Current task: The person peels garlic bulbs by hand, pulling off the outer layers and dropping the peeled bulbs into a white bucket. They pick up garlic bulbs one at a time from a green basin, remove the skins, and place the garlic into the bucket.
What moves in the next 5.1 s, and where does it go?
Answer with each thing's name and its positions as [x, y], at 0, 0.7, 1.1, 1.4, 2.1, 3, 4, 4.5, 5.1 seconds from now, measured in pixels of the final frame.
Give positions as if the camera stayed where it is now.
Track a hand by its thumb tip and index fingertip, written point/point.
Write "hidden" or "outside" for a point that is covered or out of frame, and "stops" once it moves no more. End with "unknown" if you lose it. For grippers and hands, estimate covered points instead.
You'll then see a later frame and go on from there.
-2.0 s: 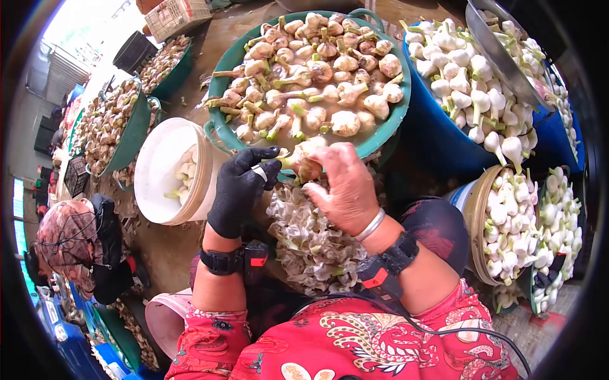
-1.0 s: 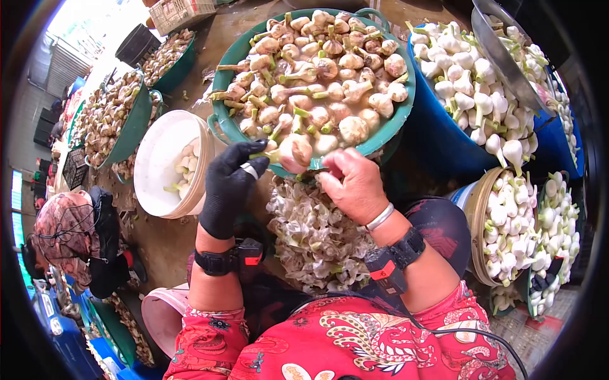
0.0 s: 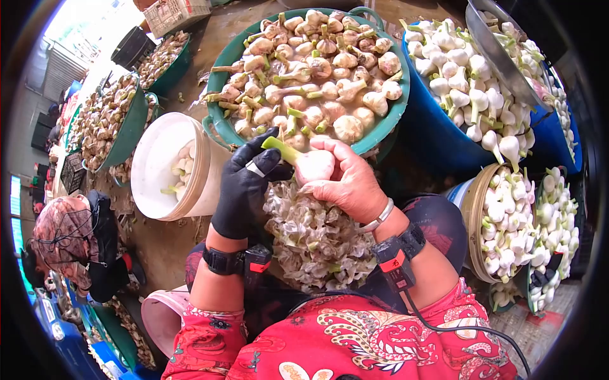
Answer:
large garlic bulb with green stem: [313, 166] [315, 172] [321, 197] [316, 192] [258, 156] hidden hidden hidden hidden
garlic bulb with short green stem: [296, 142] [296, 142] [296, 142] [296, 142] [296, 142] hidden [315, 166] [319, 163] [320, 173]
left hand: [271, 150]/[277, 136] [284, 165]/[294, 155] [291, 183]/[297, 168] [287, 180]/[287, 152] [230, 150]/[239, 145] [303, 141]/[314, 127] [288, 159]/[296, 156] [295, 165]/[300, 161] [284, 176]/[296, 155]
right hand: [306, 189]/[312, 142] [328, 155]/[310, 156] [327, 172]/[305, 189] [328, 172]/[296, 181] [321, 228]/[314, 219] [357, 138]/[354, 133] [306, 189]/[308, 147] [312, 183]/[312, 145] [333, 167]/[311, 174]

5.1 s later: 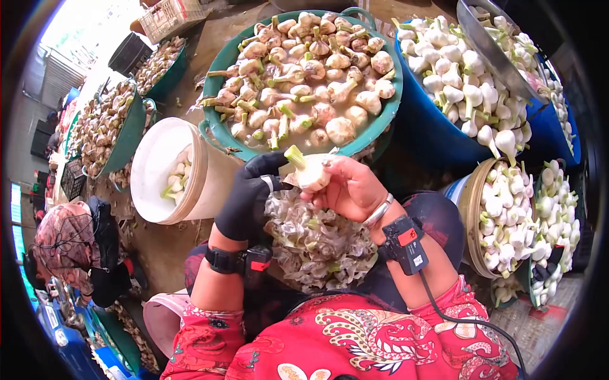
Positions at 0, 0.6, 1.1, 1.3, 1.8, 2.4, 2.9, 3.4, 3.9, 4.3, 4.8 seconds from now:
garlic bulb with short green stem: [313, 173] [315, 203] [308, 185] [310, 192] [236, 146] hidden hidden hidden hidden hidden hidden
garlic bulb with long green stem: hidden hidden hidden hidden hidden hidden hidden [313, 163] [308, 163] [311, 164] [311, 176]
left hand: [278, 177]/[289, 156] [287, 193]/[298, 181] [290, 187]/[294, 163] [291, 188]/[297, 175] [214, 155]/[218, 143] [278, 150]/[281, 144] [277, 136]/[272, 117] [274, 157]/[286, 147] [284, 155]/[291, 145] [276, 160]/[288, 152] [287, 177]/[292, 168]
right hand: [325, 166]/[304, 173] [316, 182]/[305, 203] [312, 172]/[299, 167] [306, 168]/[304, 168] [306, 224]/[309, 214] [315, 201]/[315, 186] [313, 203]/[312, 190] [303, 176]/[304, 137] [299, 181]/[310, 138] [300, 181]/[304, 147] [316, 166]/[307, 156]

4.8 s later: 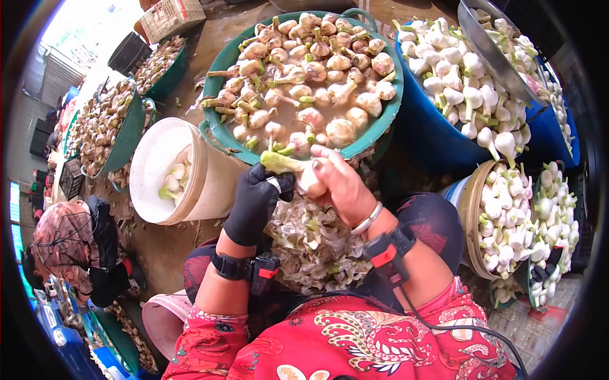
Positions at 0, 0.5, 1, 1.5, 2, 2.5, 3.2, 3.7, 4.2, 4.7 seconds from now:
garlic bulb with long green stem: [312, 178] [315, 183] [317, 179] [312, 180] [275, 168] [291, 170] [287, 165] hidden hidden hidden
pinkish garlic bulb with green stem: [299, 142] [299, 142] [299, 142] [299, 142] [299, 142] [299, 142] [299, 142] [299, 142] [299, 137] [306, 164]
left hand: [288, 178]/[293, 170] [288, 184]/[292, 173] [289, 179]/[293, 173] [278, 176]/[281, 162] [252, 164]/[262, 153] [269, 160]/[282, 155] [263, 169]/[273, 156] [179, 156]/[178, 142] [278, 146]/[280, 139] [282, 163]/[289, 150]
right hand: [318, 168]/[308, 157] [318, 169]/[300, 176] [315, 191]/[308, 168] [315, 188]/[302, 166] [320, 164]/[316, 150] [304, 175]/[310, 167] [293, 179]/[298, 175] [308, 220]/[307, 221] [326, 187]/[317, 154] [300, 181]/[302, 148]

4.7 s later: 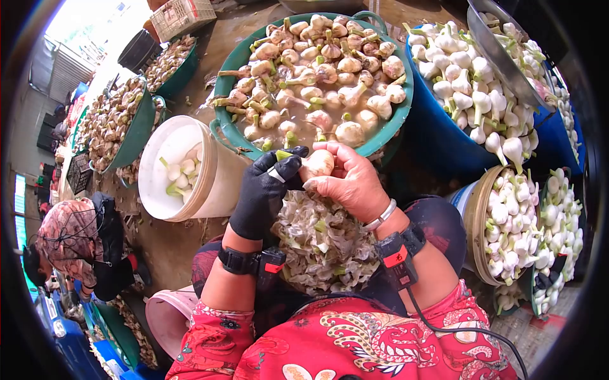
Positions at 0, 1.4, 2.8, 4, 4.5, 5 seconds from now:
pinkish garlic bulb with green stem: [317, 164] [343, 149] [315, 171] [319, 167] [319, 185] [321, 179]
left hand: [293, 163]/[300, 150] [308, 201]/[305, 185] [290, 175]/[299, 164] [296, 173]/[301, 151] [292, 191]/[299, 175] [303, 186]/[301, 157]
right hand: [310, 182]/[312, 149] [360, 138]/[344, 138] [310, 191]/[314, 152] [315, 189]/[317, 148] [325, 178]/[309, 175] [317, 182]/[312, 164]

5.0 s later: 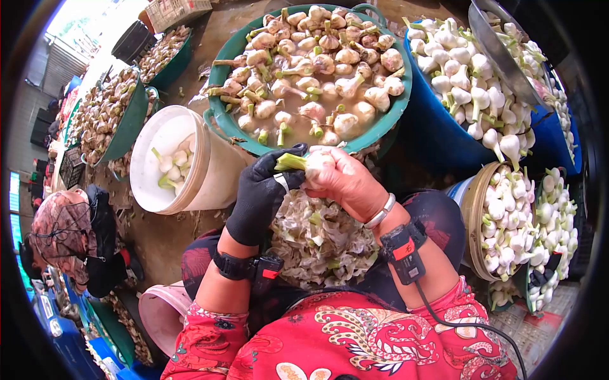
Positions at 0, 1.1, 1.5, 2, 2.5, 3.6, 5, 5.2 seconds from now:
pinkish garlic bulb with green stem: [320, 169] [318, 168] [288, 163] [296, 172] [300, 189] [282, 154] hidden hidden
left hand: [300, 176]/[299, 146] [306, 185]/[308, 159] [264, 164]/[269, 147] [282, 173]/[282, 153] [292, 189]/[293, 174] [272, 164]/[271, 137] [276, 142]/[285, 134] [288, 146]/[294, 135]
right hand: [315, 172]/[309, 154] [312, 169]/[301, 156] [315, 214]/[309, 211] [308, 184]/[314, 176] [318, 182]/[315, 180] [365, 127]/[359, 126] [312, 175]/[316, 127] [306, 175]/[314, 131]

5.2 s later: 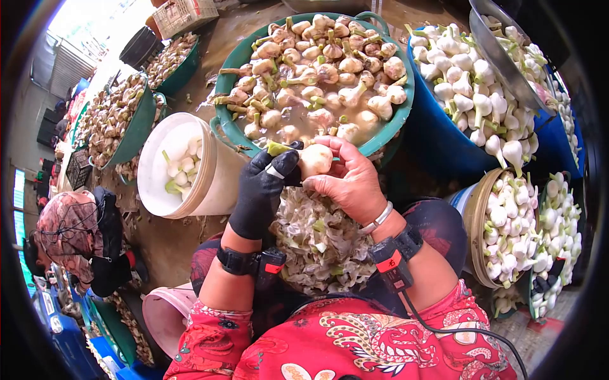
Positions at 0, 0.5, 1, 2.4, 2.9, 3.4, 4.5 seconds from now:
garlic bulb with thick green stem: [314, 161] [327, 159] [314, 184] [316, 178] [276, 156] [241, 152] hidden
left hand: [290, 156]/[296, 145] [297, 162]/[304, 153] [287, 174]/[292, 167] [304, 187]/[301, 160] [257, 161]/[266, 151] [227, 160]/[231, 147] [277, 167]/[285, 153]
right hand: [307, 184]/[315, 141] [324, 168]/[327, 142] [320, 165]/[310, 171] [324, 154]/[313, 150] [344, 150]/[332, 142] [307, 195]/[314, 197] [310, 183]/[308, 151]

